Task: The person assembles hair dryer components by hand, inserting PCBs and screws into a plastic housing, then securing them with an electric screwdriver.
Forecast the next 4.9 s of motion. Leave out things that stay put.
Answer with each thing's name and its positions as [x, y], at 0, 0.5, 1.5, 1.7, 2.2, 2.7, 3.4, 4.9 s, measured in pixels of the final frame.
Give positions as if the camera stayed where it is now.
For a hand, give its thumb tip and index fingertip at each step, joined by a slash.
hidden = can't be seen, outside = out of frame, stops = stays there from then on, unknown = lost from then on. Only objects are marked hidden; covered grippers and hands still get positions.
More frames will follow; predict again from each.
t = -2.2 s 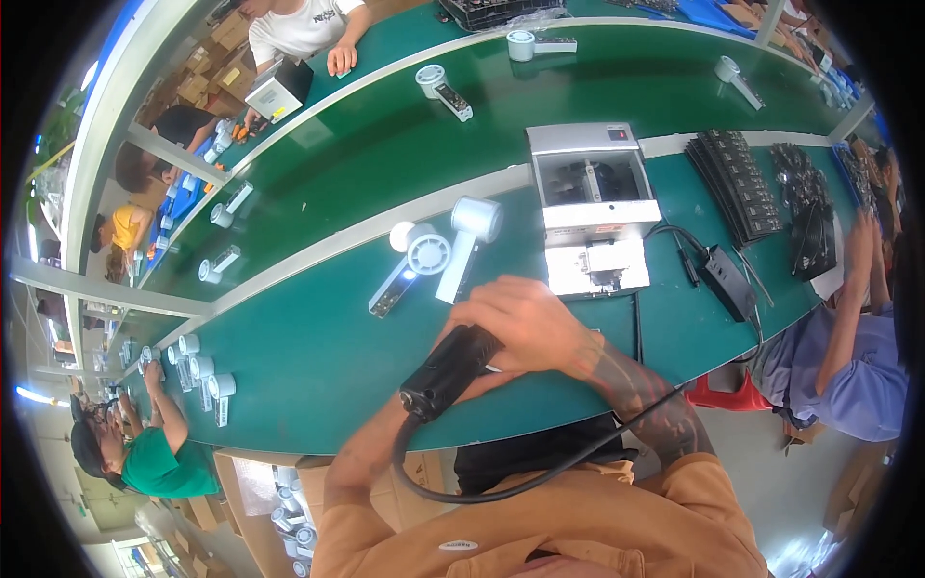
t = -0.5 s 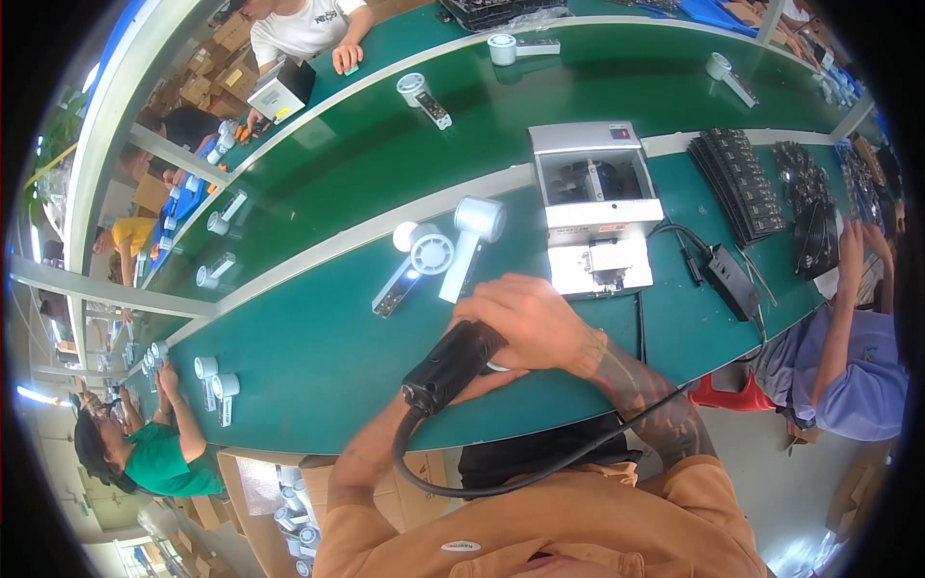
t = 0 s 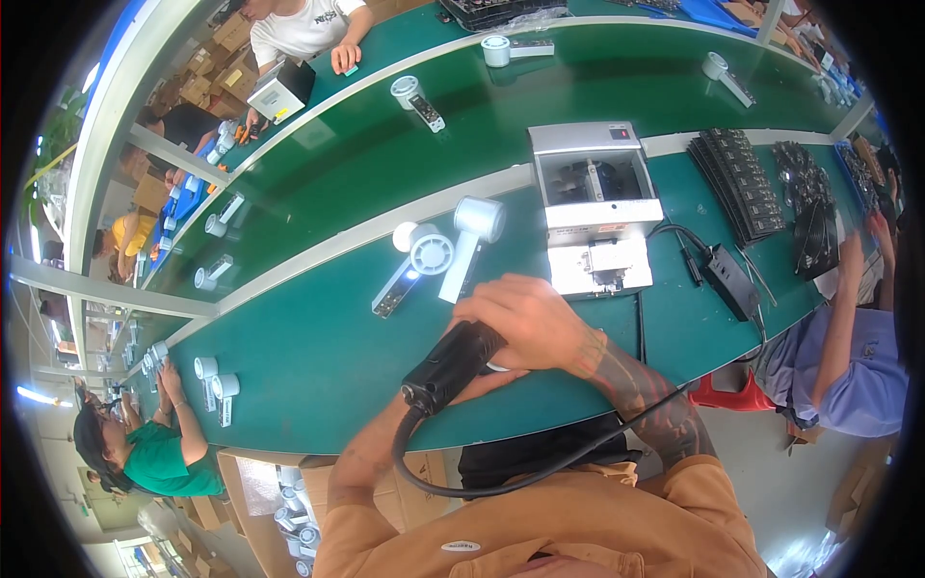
black corded electric screwdriver: [455, 361] [458, 359] [464, 355] [465, 353] [465, 353] [467, 352] [468, 350] [481, 328]
left hand: [520, 371]/[505, 318] [519, 372]/[508, 318] [520, 371]/[511, 316] [522, 369]/[512, 314] [523, 369]/[512, 315] [524, 367]/[512, 313] [524, 367]/[513, 314] [485, 405]/[482, 351]

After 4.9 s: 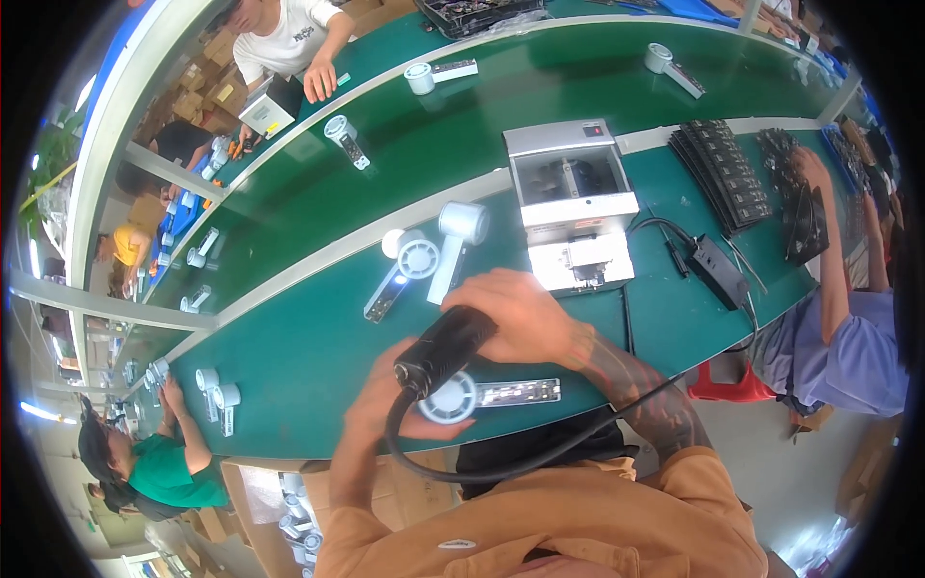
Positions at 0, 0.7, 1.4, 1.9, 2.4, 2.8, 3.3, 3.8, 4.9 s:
black corded electric screwdriver: [449, 345] [440, 351] [441, 374] [446, 387] [449, 389] [457, 386] [452, 385] [451, 386] [675, 303]
pale blue dryer housing with circuit board: [481, 394] [290, 232] [291, 225] [276, 243] stops
pale blue dryer housing with circuit board: [345, 140] [345, 140] [345, 140] [345, 138] [292, 284] [354, 383] [353, 396] [366, 391] [526, 345]
left hand: [462, 419]/[455, 365] [295, 241]/[270, 233] [324, 182]/[314, 175] [325, 166]/[314, 161] [277, 338]/[282, 327] [378, 429]/[372, 420] [357, 393]/[324, 345] [366, 388]/[328, 359] [536, 356]/[537, 338]
right hand: [467, 335]/[452, 308] [463, 339]/[447, 320] [462, 355]/[452, 343] [462, 367]/[460, 362] [468, 371]/[463, 363] [475, 370]/[466, 359] [473, 370]/[464, 358] [474, 370]/[461, 359] [706, 327]/[657, 253]

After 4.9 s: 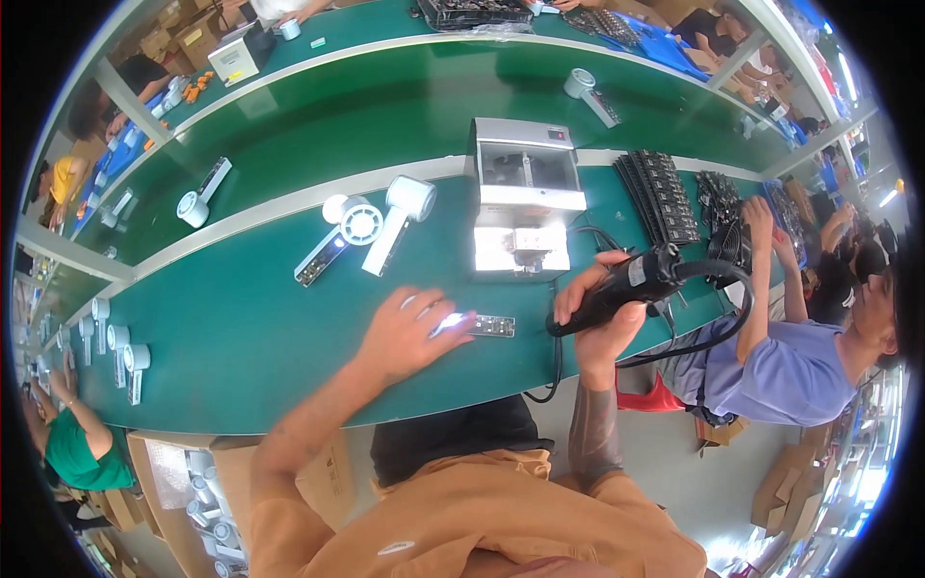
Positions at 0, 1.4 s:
black corded electric screwdriver: [614, 290] [602, 216]
pale blue dryer housing with circuit board: [457, 324] [455, 302]
left hand: [464, 337]/[469, 318] [458, 317]/[465, 296]
right hand: [646, 309]/[598, 248] [646, 235]/[567, 173]

